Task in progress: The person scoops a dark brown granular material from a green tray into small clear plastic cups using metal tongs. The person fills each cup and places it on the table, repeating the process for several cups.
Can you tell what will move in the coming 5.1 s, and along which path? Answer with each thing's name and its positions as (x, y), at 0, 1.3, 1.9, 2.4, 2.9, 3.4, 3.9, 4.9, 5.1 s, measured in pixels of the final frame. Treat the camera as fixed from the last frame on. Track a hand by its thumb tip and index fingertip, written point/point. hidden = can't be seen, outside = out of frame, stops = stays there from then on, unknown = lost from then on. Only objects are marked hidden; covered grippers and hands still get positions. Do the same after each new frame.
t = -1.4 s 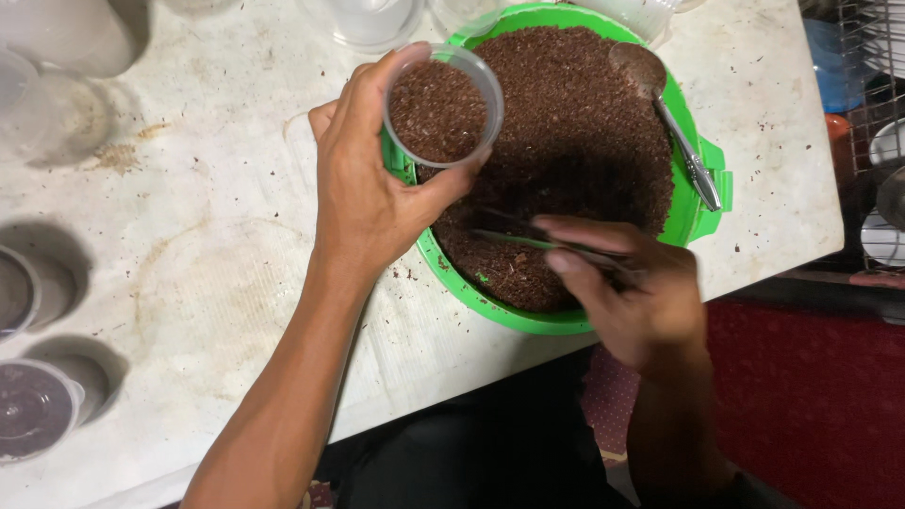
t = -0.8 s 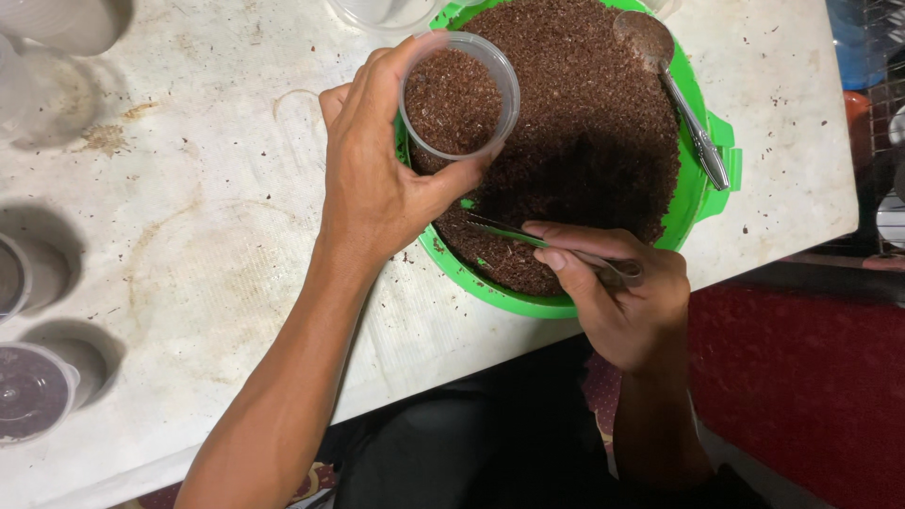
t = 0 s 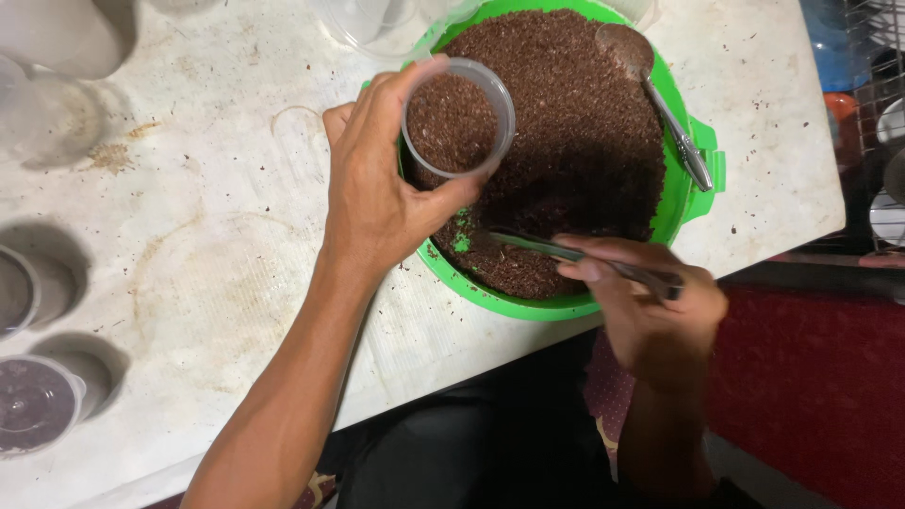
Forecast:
clear plastic cup with hinged lid and brown granules: (454, 120) (514, 173) (523, 184) (534, 195) (534, 187) (462, 122) (469, 128) (498, 151) (498, 152)
metal tongs: (580, 259) (646, 267) (657, 260) (680, 286) (684, 282) (635, 267) (633, 262) (657, 258) (671, 255)
left hand: (492, 166)/(444, 62) (543, 223)/(520, 117) (537, 235)/(533, 126) (559, 240)/(542, 140) (558, 241)/(541, 132) (500, 175)/(447, 61) (504, 182)/(456, 70) (523, 213)/(495, 95) (528, 214)/(493, 97)
right hand: (586, 260)/(578, 250) (661, 277)/(669, 270) (655, 265)/(667, 258) (687, 299)/(688, 284) (713, 297)/(729, 290) (635, 255)/(636, 252) (647, 274)/(625, 270) (673, 255)/(687, 253) (680, 251)/(697, 236)

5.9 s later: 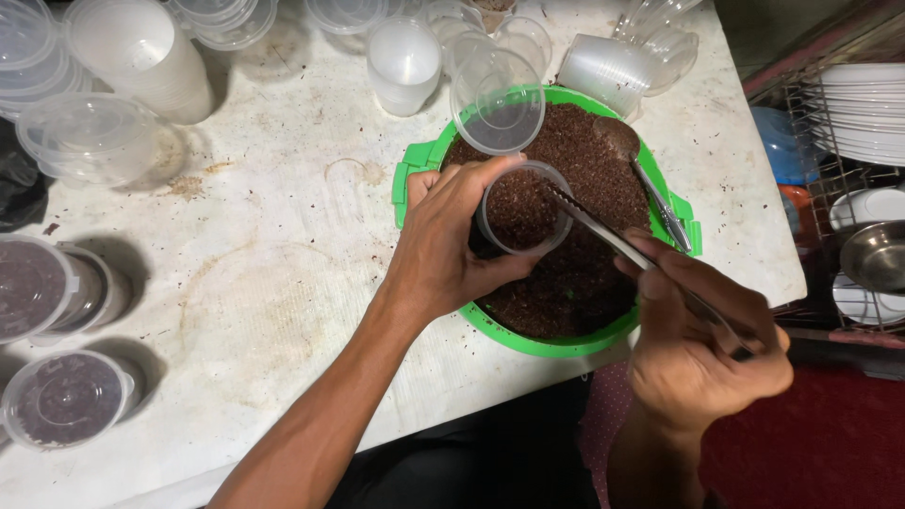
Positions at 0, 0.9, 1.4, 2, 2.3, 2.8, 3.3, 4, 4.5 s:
clear plastic cup with hinged lid and brown granules: (523, 208) (521, 204) (521, 205) (518, 204) (516, 208) (427, 210) (308, 334) (294, 332) (299, 329)
metal tongs: (645, 264) (619, 298) (686, 292) (641, 284) (644, 286) (562, 295) (520, 327) stops
left hand: (532, 264)/(525, 164) (533, 254)/(522, 159) (546, 251)/(522, 162) (547, 251)/(519, 159) (544, 256)/(515, 163) (457, 254)/(414, 168) (353, 360)/(280, 310) (267, 363)/(242, 331) (244, 368)/(240, 341)
right hand: (652, 265)/(663, 256) (626, 305)/(642, 295) (715, 292)/(702, 276) (667, 278)/(650, 267) (659, 306)/(667, 278) (559, 311)/(564, 298) (349, 380)/(363, 283) (294, 365)/(279, 284) (293, 354)/(287, 286)

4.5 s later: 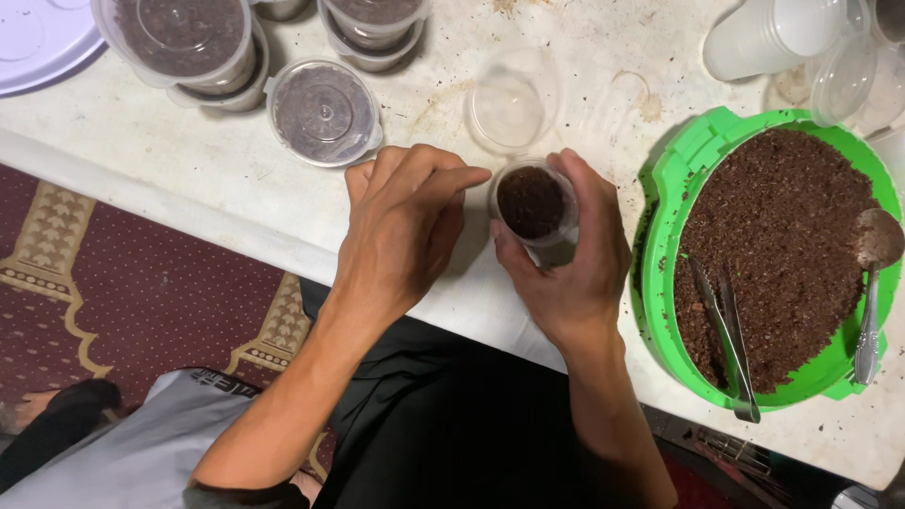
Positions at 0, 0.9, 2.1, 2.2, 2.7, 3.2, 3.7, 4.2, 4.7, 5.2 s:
clear plastic cup with hinged lid and brown granules: (533, 204) (527, 213) (502, 202) (501, 197) (519, 199) (503, 190) (513, 189) (533, 200) (520, 207) (595, 233)
left hand: (455, 202)/(489, 177) (461, 198)/(481, 181) (523, 256)/(492, 152) (536, 258)/(482, 163) (533, 234)/(505, 171) (495, 242)/(489, 158) (504, 245)/(505, 153) (522, 256)/(533, 155) (508, 256)/(517, 182) (590, 285)/(616, 184)
right hand: (501, 221)/(565, 159) (491, 236)/(569, 169) (596, 237)/(608, 171) (587, 229)/(600, 163) (607, 224)/(621, 168) (620, 225)/(628, 168) (618, 225)/(627, 171) (632, 233)/(639, 173) (610, 227)/(611, 172) (697, 283)/(708, 229)

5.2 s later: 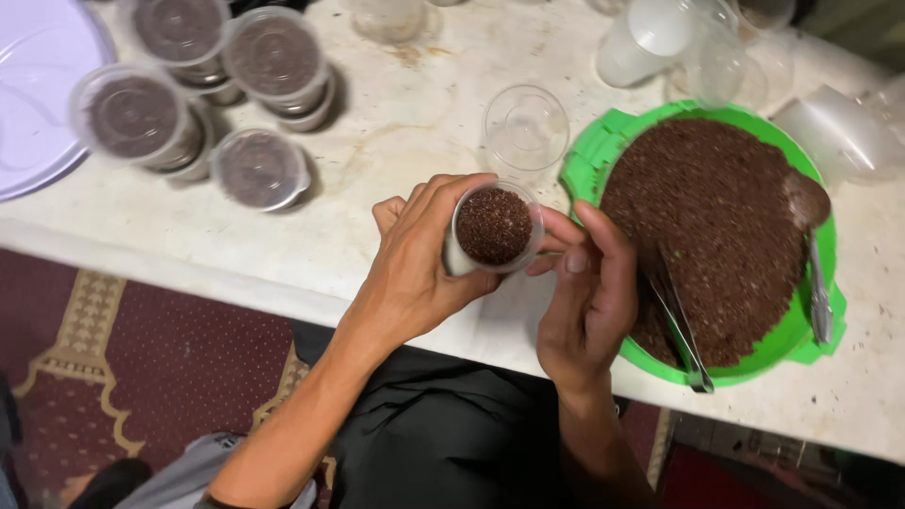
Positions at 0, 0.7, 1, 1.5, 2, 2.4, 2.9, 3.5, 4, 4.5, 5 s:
clear plastic cup with hinged lid and brown granules: (493, 228) (722, 169) (680, 172) (667, 147) (680, 163) (676, 179) (693, 175) (655, 159) (655, 157) (652, 160) (652, 167)
metal tongs: (674, 318) (663, 305) (715, 304) (797, 298) (822, 321) (813, 316) (832, 334) (712, 301) (674, 273) (697, 293) (681, 310)
left hand: (503, 274)/(497, 183) (710, 226)/(753, 131) (681, 227)/(703, 138) (674, 205)/(684, 104) (689, 224)/(690, 121) (684, 236)/(690, 137) (692, 233)/(712, 133) (656, 215)/(675, 124) (654, 212)/(673, 121) (654, 212)/(671, 124) (647, 220)/(671, 133)
right hand: (582, 254)/(583, 207) (684, 353)/(702, 318) (747, 320)/(783, 301) (811, 285)/(825, 270) (836, 310)/(879, 306) (814, 309)/(847, 304) (849, 334)/(878, 318) (723, 292)/(736, 284) (675, 261)/(679, 251) (687, 286)/(708, 272) (677, 296)/(679, 290)

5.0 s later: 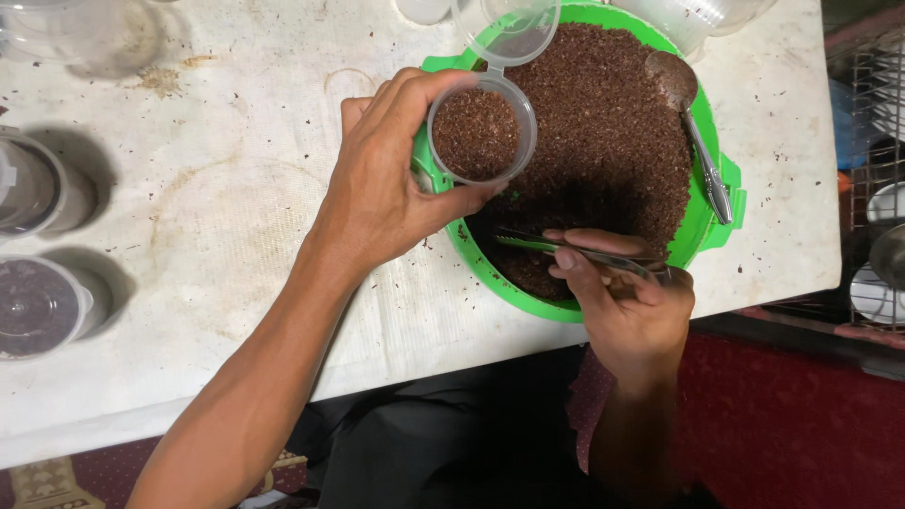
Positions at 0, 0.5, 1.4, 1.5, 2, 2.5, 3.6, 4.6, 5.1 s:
clear plastic cup with hinged lid and brown granules: (478, 131) (503, 157) (518, 174) (516, 173) (517, 170) (512, 171) (486, 138) (505, 164) (503, 158)
metal tongs: (583, 254) (742, 233) (648, 223) (667, 238) (642, 261) (689, 245) (695, 200) (649, 215) (659, 244)
left hand: (499, 191)/(480, 86) (517, 218)/(509, 113) (528, 233)/(525, 127) (523, 236)/(525, 127) (534, 229)/(525, 125) (524, 232)/(521, 123) (505, 204)/(487, 91) (510, 224)/(510, 118) (513, 220)/(507, 108)
right hand: (566, 252)/(568, 243) (745, 222)/(758, 218) (637, 217)/(659, 203) (669, 227)/(688, 225) (628, 246)/(646, 239) (693, 244)/(730, 230) (690, 194)/(707, 183) (639, 204)/(654, 204) (644, 227)/(658, 221)

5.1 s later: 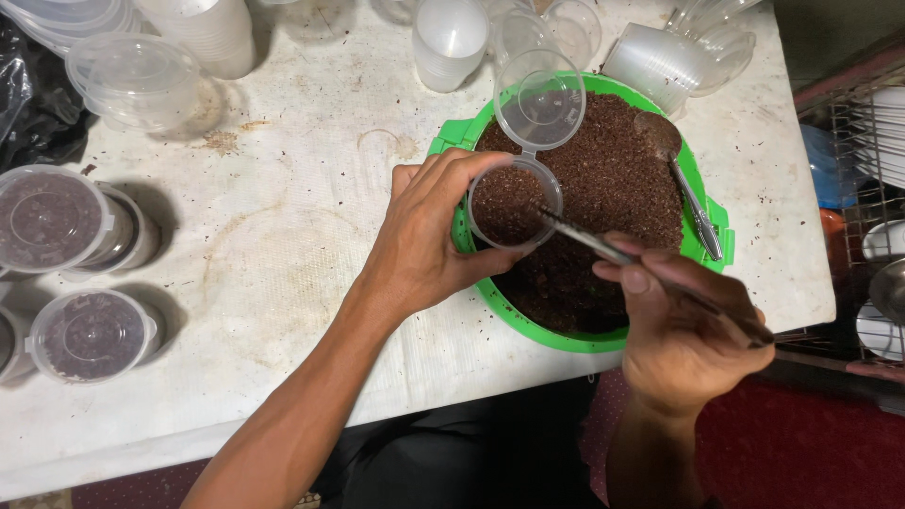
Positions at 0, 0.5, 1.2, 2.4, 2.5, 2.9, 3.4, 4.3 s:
clear plastic cup with hinged lid and brown granules: (512, 204) (514, 206) (512, 204) (519, 212) (519, 213) (519, 210) (519, 209) (531, 232)
metal tongs: (651, 276) (635, 274) (645, 278) (619, 255) (647, 261) (681, 289) (619, 282) (674, 316)
left hand: (521, 256)/(515, 163) (527, 259)/(519, 166) (520, 256)/(514, 165) (527, 260)/(524, 171) (521, 263)/(523, 172) (526, 261)/(524, 171) (535, 258)/(521, 170) (529, 281)/(537, 192)
right hand: (636, 261)/(648, 256) (626, 264)/(643, 257) (631, 267)/(643, 258) (606, 254)/(624, 237) (644, 255)/(657, 250) (682, 289)/(714, 281) (612, 283)/(625, 270) (662, 297)/(664, 301)

